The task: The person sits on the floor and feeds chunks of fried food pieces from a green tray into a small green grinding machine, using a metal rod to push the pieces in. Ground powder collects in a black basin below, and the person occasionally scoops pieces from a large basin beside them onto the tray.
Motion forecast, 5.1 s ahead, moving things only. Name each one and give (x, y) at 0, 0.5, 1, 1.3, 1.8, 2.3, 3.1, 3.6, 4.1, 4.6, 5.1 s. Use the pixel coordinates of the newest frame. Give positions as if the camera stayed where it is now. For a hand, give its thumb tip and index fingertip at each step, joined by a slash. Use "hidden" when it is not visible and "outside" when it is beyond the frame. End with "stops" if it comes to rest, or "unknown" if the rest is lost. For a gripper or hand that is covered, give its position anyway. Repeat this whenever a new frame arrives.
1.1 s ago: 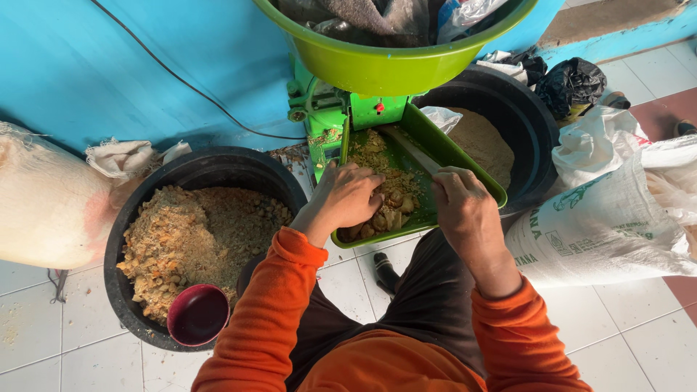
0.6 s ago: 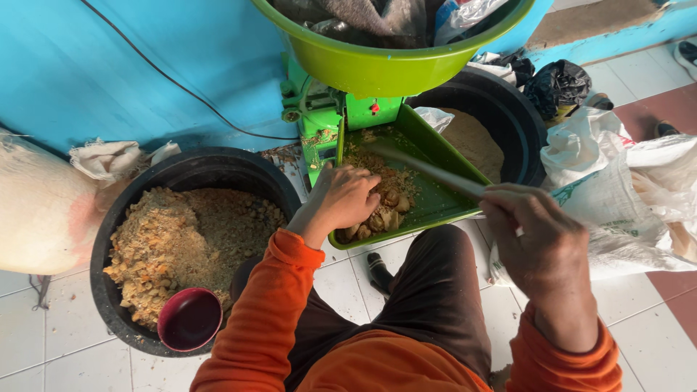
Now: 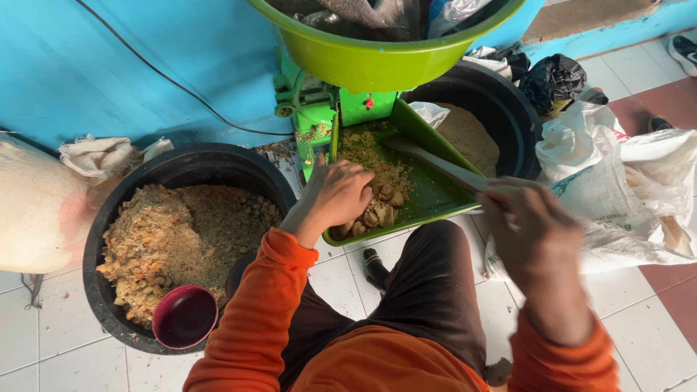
long metal rod: (449, 170) (445, 167) (481, 168) (483, 167) (516, 180) (480, 184) (447, 169) (460, 174) (416, 152) (456, 166) (424, 164)
pile of fried food chunks: (379, 196) (374, 196) (365, 197) (377, 184) (379, 180) (387, 178) (375, 179) (381, 178) stops
left hand: (365, 189)/(365, 182) (364, 189)/(363, 185) (332, 229)/(343, 212) (367, 175)/(365, 160) (362, 184)/(357, 174) (370, 175)/(369, 177) (358, 136)/(365, 131) (368, 165)/(362, 166) (374, 175)/(367, 177) (383, 167)/(374, 143) (372, 167)/(355, 169)
right hand: (483, 199)/(493, 194) (479, 196)/(489, 192) (557, 218)/(566, 225) (569, 215)/(577, 222) (610, 222)/(628, 224) (536, 225)/(554, 216) (467, 196)/(480, 196) (489, 208)/(506, 204) (430, 182)/(438, 176) (501, 206)/(512, 207) (444, 200)/(452, 197)

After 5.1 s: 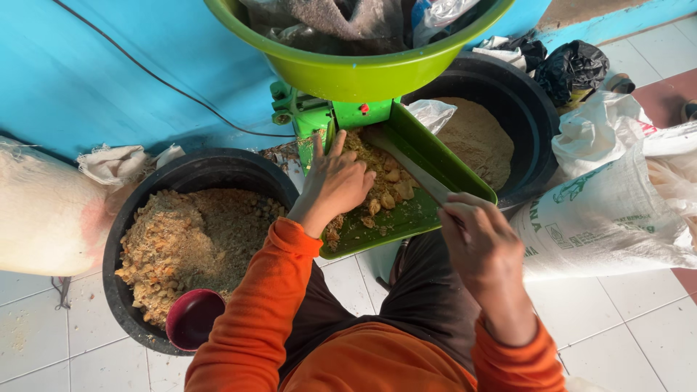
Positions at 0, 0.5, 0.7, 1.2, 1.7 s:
long metal rod: (419, 174) (417, 160) (467, 177) (490, 206) (419, 163)
left hand: (372, 173)/(356, 175) (378, 178)/(369, 178) (392, 190)/(373, 194) (388, 207)/(385, 197) (380, 180)/(375, 177)
right hand: (442, 212)/(449, 209) (442, 191)/(449, 186) (522, 221)/(536, 218) (555, 268)/(567, 253) (444, 198)/(449, 193)

